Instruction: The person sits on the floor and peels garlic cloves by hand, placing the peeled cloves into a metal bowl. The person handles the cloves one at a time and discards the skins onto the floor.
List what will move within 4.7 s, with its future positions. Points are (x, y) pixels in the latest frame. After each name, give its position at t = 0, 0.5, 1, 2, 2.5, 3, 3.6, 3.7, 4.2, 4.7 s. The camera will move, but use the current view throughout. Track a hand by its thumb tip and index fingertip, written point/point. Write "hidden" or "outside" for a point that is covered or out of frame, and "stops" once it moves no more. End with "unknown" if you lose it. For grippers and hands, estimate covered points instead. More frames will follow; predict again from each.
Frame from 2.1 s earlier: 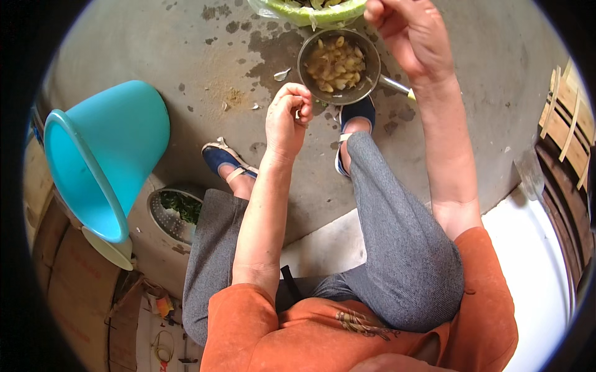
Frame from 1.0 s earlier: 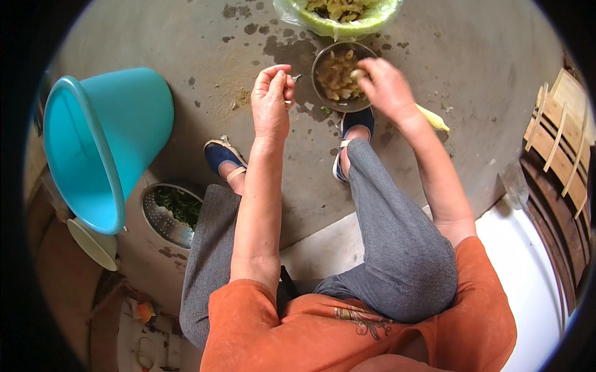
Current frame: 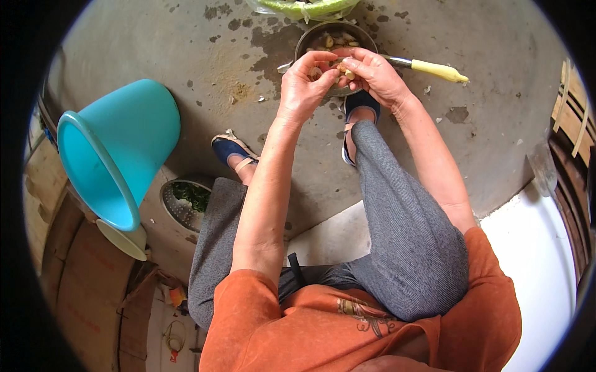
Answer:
garlic clove: (347, 72) (344, 61) (341, 64) (340, 61) (336, 66) (339, 64) (338, 72) (337, 73) (337, 63) (335, 62)
bunch of papery garlic skins: (315, 73) (318, 74) (312, 78) (308, 75) (306, 74) (308, 76) (311, 79) (310, 79) (303, 78) hidden
left hand: (334, 70)/(334, 60) (342, 67)/(338, 60) (335, 71)/(333, 67) (329, 65)/(330, 68) (331, 65)/(330, 61) (315, 59)/(317, 58) (332, 74)/(328, 68) (332, 75)/(328, 70) (317, 71)/(315, 65) (324, 65)/(325, 66)
right hand: (346, 59)/(334, 57) (351, 56)/(341, 60) (347, 57)/(340, 62) (345, 66)/(337, 60) (337, 70)/(332, 64) (344, 62)/(335, 59) (339, 79)/(329, 74) (337, 80)/(329, 73) (341, 64)/(332, 57) (342, 63)/(328, 57)

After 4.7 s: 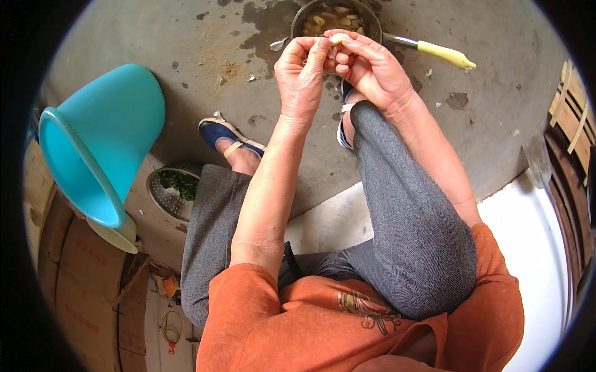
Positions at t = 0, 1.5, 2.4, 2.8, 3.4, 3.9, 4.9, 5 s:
garlic clove: hidden hidden (326, 37) (335, 38) (344, 29) (339, 38) (336, 43) (336, 47)
bunch of papery garlic skins: hidden (290, 65) (305, 48) hidden hidden hidden (303, 61) (303, 61)
left hand: (326, 41)/(327, 43) (281, 53)/(287, 45) (332, 42)/(318, 30) (329, 37)/(331, 37) (319, 27)/(316, 32) (336, 34)/(331, 42) (327, 49)/(323, 44) (330, 51)/(327, 44)
right hand: (347, 40)/(331, 33) (334, 35)/(337, 13) (336, 33)/(333, 33) (348, 35)/(338, 35) (354, 30)/(346, 26) (343, 41)/(340, 37) (338, 54)/(334, 34) (337, 56)/(332, 34)

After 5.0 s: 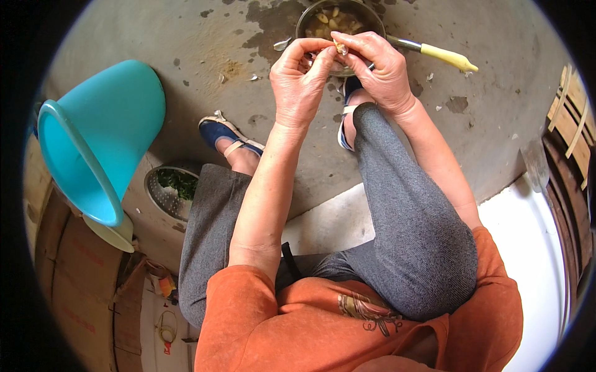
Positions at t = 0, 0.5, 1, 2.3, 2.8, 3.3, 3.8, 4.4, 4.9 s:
garlic clove: (341, 47) (338, 50) (346, 44) (340, 48) (340, 47) (337, 49) (350, 39) (339, 53) (333, 55)
bunch of papery garlic skins: (307, 60) (308, 63) (323, 60) hidden (309, 57) (311, 55) (317, 58) (310, 63) (315, 63)
left hand: (335, 51)/(332, 45) (336, 54)/(333, 50) (320, 48)/(325, 47) (327, 49)/(333, 48) (337, 49)/(333, 47) (331, 49)/(327, 49) (308, 54)/(308, 49) (338, 55)/(334, 53) (320, 54)/(321, 54)
right hand: (342, 57)/(337, 35) (344, 58)/(334, 39) (352, 52)/(344, 35) (346, 53)/(339, 44) (345, 55)/(338, 41) (339, 58)/(334, 48) (359, 41)/(344, 33) (344, 60)/(341, 45) (336, 62)/(333, 48)

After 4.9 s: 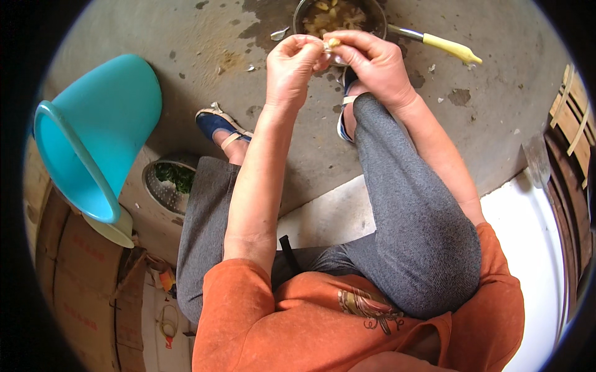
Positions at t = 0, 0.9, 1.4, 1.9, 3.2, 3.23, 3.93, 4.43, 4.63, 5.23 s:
garlic clove: (332, 44) (351, 37) (348, 51) (341, 47) hidden hidden hidden hidden hidden hidden
bunch of papery garlic skins: (313, 52) (322, 52) (318, 42) (307, 50) (300, 50) (301, 50) (275, 48) (303, 53) (303, 49) (300, 54)
left hand: (319, 43)/(320, 43) (343, 44)/(337, 38) (312, 35)/(317, 32) (330, 43)/(328, 40) (286, 37)/(289, 34) (288, 36)/(290, 34) (258, 40)/(263, 35) (298, 43)/(300, 37) (328, 42)/(319, 28) (331, 45)/(328, 39)
right hand: (336, 52)/(332, 36) (363, 35)/(346, 32) (353, 51)/(343, 46) (346, 51)/(341, 44) (331, 38)/(330, 29) (330, 36)/(329, 27) (347, 31)/(348, 18) (336, 34)/(334, 32) (340, 43)/(333, 34) (343, 50)/(339, 33)

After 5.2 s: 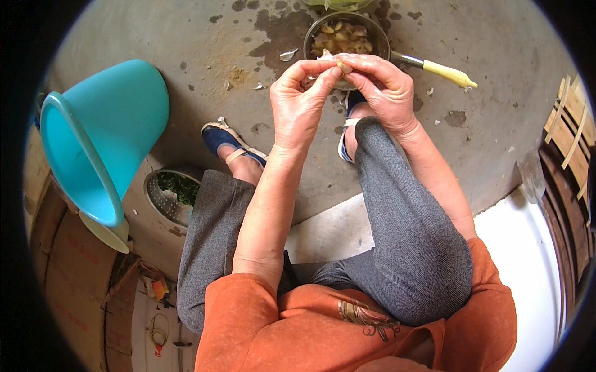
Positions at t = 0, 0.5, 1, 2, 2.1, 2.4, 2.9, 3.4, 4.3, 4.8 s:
garlic clove: (343, 66) (343, 67) (345, 67) (344, 68) (346, 67) (357, 58) (349, 74) (347, 66) (351, 70) (351, 71)
bunch of papery garlic skins: (310, 78) (306, 77) (317, 75) (318, 80) (320, 79) (321, 72) (317, 78) (321, 76) stops
left hand: (339, 72)/(336, 66) (336, 72)/(336, 65) (336, 66)/(333, 67) (340, 70)/(339, 71) (340, 70)/(337, 71) (310, 63)/(312, 59) (345, 77)/(341, 68) (326, 66)/(328, 64) (339, 69)/(333, 66) (321, 67)/(324, 60)
right hand: (349, 76)/(347, 60) (348, 80)/(347, 62) (352, 76)/(350, 62) (355, 68)/(339, 59) (354, 67)/(339, 60) (366, 56)/(348, 52) (349, 80)/(340, 69) (350, 74)/(340, 64) (360, 71)/(349, 68) (363, 70)/(349, 66)

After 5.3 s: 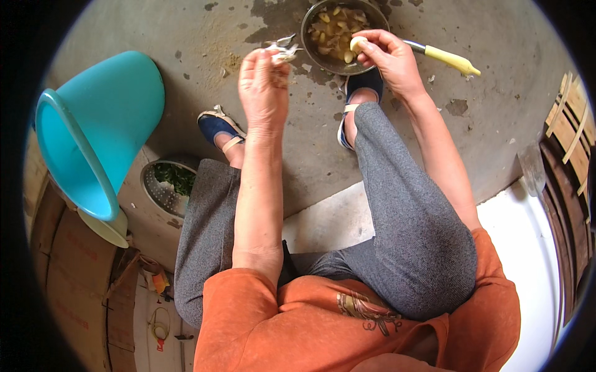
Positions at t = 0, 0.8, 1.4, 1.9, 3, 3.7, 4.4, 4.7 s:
garlic clove: hidden (339, 49) (346, 54) (362, 34) (351, 52) (348, 54) (353, 45) (357, 44)
bunch of papery garlic skins: (281, 56) (306, 62) (311, 63) (308, 47) (316, 59) (316, 61) (311, 62) (330, 58)
left hand: (266, 53)/(268, 50) (335, 53)/(331, 47) (338, 55)/(336, 52) (303, 38)/(306, 32) (331, 48)/(333, 46) (345, 56)/(344, 48) (319, 52)/(318, 50) (329, 49)/(329, 44)
right hand: (362, 42)/(356, 35) (348, 57)/(342, 44) (350, 63)/(349, 46) (378, 41)/(361, 31) (362, 54)/(350, 43) (350, 64)/(342, 50) (362, 49)/(349, 37) (366, 46)/(354, 36)

